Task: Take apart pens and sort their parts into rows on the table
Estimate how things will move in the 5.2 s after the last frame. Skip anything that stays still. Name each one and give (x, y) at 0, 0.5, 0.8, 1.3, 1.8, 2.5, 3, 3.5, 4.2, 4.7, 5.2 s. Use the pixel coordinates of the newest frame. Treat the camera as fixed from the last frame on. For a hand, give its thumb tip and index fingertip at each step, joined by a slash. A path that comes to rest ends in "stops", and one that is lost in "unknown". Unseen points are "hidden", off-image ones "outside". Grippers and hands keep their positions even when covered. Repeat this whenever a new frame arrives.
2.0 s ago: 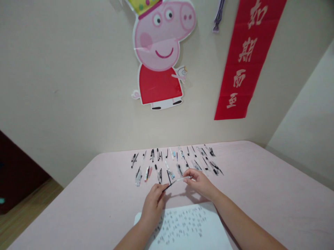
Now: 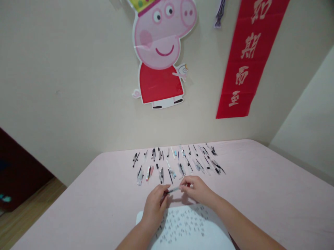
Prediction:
clear pen barrel: (177, 188) (178, 189) (177, 189) (177, 189) (177, 189) (177, 190) (177, 190) (170, 184) (175, 203) (178, 203) (210, 191)
pen front section with black refill: (168, 192) (168, 192) (168, 193) (168, 192) (168, 192) (168, 194) (169, 194) (171, 193) (175, 192) (182, 191) (205, 183)
left hand: (166, 196)/(171, 188) (168, 195)/(172, 187) (167, 196)/(172, 188) (167, 196)/(172, 187) (167, 196)/(172, 187) (168, 197)/(172, 187) (168, 197)/(171, 188) (166, 198)/(171, 193) (182, 231)/(181, 205) (187, 236)/(183, 197) (178, 231)/(174, 208)
right hand: (180, 187)/(181, 190) (182, 186)/(183, 187) (182, 182)/(187, 192) (181, 183)/(186, 192) (181, 185)/(184, 190) (181, 184)/(186, 192) (180, 182)/(185, 192) (179, 189)/(170, 180) (181, 194)/(170, 182) (185, 194)/(177, 182) (199, 182)/(200, 177)

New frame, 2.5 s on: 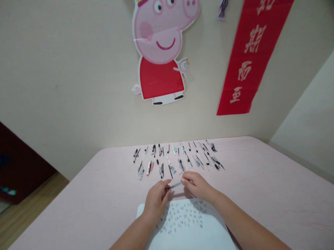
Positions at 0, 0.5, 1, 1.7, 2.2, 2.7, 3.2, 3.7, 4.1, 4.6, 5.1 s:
clear pen barrel: (177, 185) (177, 185) (170, 179) (175, 197) (178, 197) (209, 186) (218, 188) (219, 187) (214, 193) (207, 201) (210, 200)
pen front section with black refill: (168, 188) (169, 189) (171, 188) (175, 186) (182, 186) (204, 178) (210, 179) (211, 179) (209, 183) (204, 192) (206, 191)
white paper sheets with handwriting: (186, 226) (186, 226) (186, 226) (186, 226) (186, 226) (186, 226) outside outside outside outside outside
left hand: (168, 191)/(172, 182) (168, 191)/(172, 183) (166, 192)/(171, 187) (182, 223)/(180, 199) (186, 227)/(182, 192) (178, 223)/(174, 201) (173, 211)/(172, 208) (166, 205)/(169, 205) (160, 210)/(161, 207) stops
right hand: (181, 179)/(186, 186) (180, 177)/(185, 186) (179, 183)/(170, 175) (181, 188)/(170, 177) (185, 189)/(177, 177) (199, 177)/(200, 172) (204, 176)/(201, 173) (204, 176)/(201, 173) (201, 178)/(198, 176) (200, 194)/(197, 191) (202, 199)/(200, 194)

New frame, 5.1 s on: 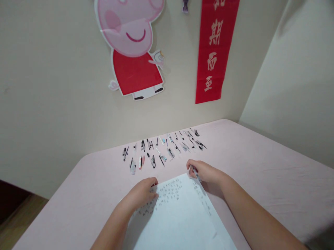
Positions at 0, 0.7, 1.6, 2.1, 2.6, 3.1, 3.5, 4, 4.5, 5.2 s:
clear pen barrel: (197, 174) (194, 165) (191, 166) (188, 164) (188, 165) (189, 165) (188, 165) (198, 161) (197, 167) (192, 157)
pen front section with black refill: (193, 168) (193, 160) (183, 171) (184, 173) (183, 174) (184, 173) (184, 173) (188, 165) (184, 165) (188, 153)
white paper sheets with handwriting: (177, 217) (180, 211) (172, 207) stops
left hand: (155, 195)/(156, 190) (157, 190)/(160, 178) (188, 209)/(188, 192) stops
right hand: (190, 176)/(188, 172) (191, 166)/(187, 161) (178, 174)/(178, 176) (183, 179)/(182, 178) (183, 179)/(183, 179) (183, 179)/(182, 179) (183, 178)/(182, 178) (184, 169)/(184, 168) (184, 166)/(179, 164) (189, 160)/(187, 151)

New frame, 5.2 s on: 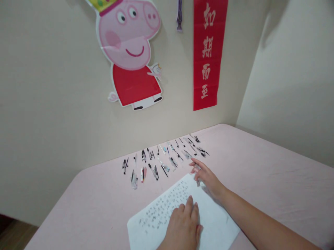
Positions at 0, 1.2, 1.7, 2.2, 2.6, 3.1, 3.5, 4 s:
clear pen barrel: (198, 167) (205, 139) stops
pen front section with black refill: (194, 162) (210, 142) stops
white paper sheets with handwriting: (181, 219) hidden (179, 200) stops
pen barrel with black grip: (201, 153) (201, 153) (201, 153) (201, 151) (201, 151) (200, 153) (181, 184) (183, 192)
right hand: (195, 169)/(191, 160) (209, 142)/(210, 141) (212, 144)/(210, 142) (203, 152)/(202, 152) (201, 153)/(203, 154) (197, 154)/(197, 156) (184, 186)/(184, 185) (183, 186)/(185, 184)

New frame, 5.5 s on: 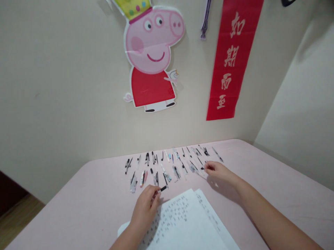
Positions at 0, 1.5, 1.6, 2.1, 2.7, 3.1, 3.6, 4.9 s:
pen barrel with black grip: (161, 190) (161, 191) (162, 191) (162, 192) (170, 199) stops
thin pen refill: (200, 169) (187, 193) (187, 193) (184, 192) (178, 198) (176, 193) (175, 191) (177, 193)
left hand: (159, 193)/(162, 192) (158, 195)/(162, 193) (157, 196)/(162, 193) (158, 195)/(162, 194) (165, 202)/(170, 198) stops
right hand: (207, 172)/(207, 173) (203, 196)/(200, 197) (204, 196)/(200, 197) (204, 194)/(200, 197) (184, 198)/(182, 200) (189, 183)/(190, 185) (214, 168)/(216, 171) (185, 192)/(182, 191)

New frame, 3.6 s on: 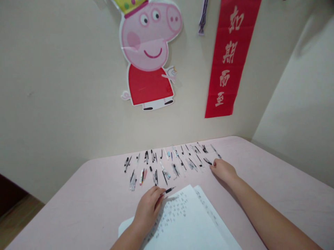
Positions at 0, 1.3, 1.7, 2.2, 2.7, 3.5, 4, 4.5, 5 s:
pen barrel with black grip: (166, 192) (168, 194) (168, 195) (170, 195) (170, 196) stops
small pen tip cone: hidden (181, 187) (179, 190) (178, 192) (178, 193) (179, 194) (179, 195) stops
left hand: (163, 196)/(167, 193) (163, 198)/(169, 194) (165, 199)/(170, 195) (166, 200)/(171, 196) stops
right hand: (213, 165)/(214, 167) (184, 188)/(181, 188) (182, 192)/(179, 192) (180, 194)/(178, 195) (178, 192)/(180, 197) (180, 196)/(178, 197) (179, 195)/(180, 198) (179, 198)/(179, 198) (180, 198)/(179, 200)

